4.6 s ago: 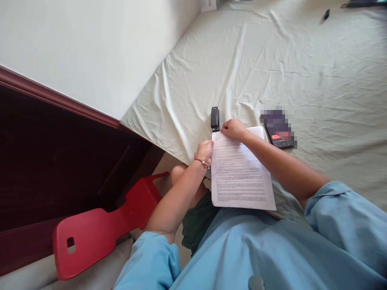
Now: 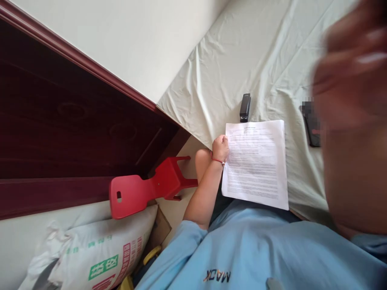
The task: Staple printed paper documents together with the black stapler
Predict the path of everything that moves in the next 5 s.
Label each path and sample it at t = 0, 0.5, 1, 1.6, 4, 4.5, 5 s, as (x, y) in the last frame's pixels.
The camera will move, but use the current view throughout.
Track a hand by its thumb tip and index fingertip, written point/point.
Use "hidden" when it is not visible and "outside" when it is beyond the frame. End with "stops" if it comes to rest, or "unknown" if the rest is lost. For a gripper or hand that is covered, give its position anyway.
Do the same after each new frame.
stack of printed white papers: (255, 163) (253, 163) (253, 159) (246, 137) (248, 124) stops
left hand: (225, 137)/(227, 142) (225, 137)/(227, 143) (221, 137)/(223, 141) (211, 129)/(213, 133) (231, 146)/(228, 153) (233, 145)/(229, 153) (231, 145)/(231, 151)

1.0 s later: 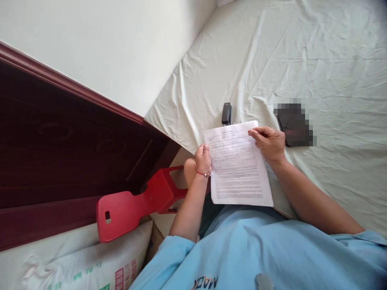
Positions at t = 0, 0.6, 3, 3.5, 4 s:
stack of printed white papers: (238, 164) (228, 143) (230, 130) stops
left hand: (207, 145)/(209, 149) (195, 138)/(198, 141) (217, 153)/(216, 160) (218, 151)/(217, 160) (217, 152)/(218, 157)
right hand: (250, 130)/(250, 133) (246, 135)/(245, 142) (255, 133)/(256, 136) (256, 132)/(257, 131) (257, 133)/(254, 131)

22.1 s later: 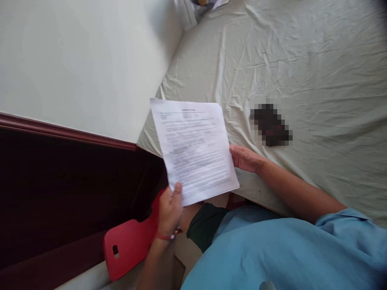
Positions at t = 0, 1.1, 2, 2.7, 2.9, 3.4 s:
stack of printed white papers: (195, 151) (218, 170) (227, 187) (229, 186) (230, 187) (233, 188)
left hand: (181, 183)/(185, 182) (202, 172)/(202, 161) (215, 176)/(217, 168) (207, 170)/(214, 165) (208, 170)/(212, 162) (218, 168)/(218, 175)
right hand: (229, 148)/(218, 151) (229, 157)/(221, 152) (230, 137)/(225, 127) (215, 149)/(213, 147) (212, 154)/(214, 156) (206, 159)/(198, 159)

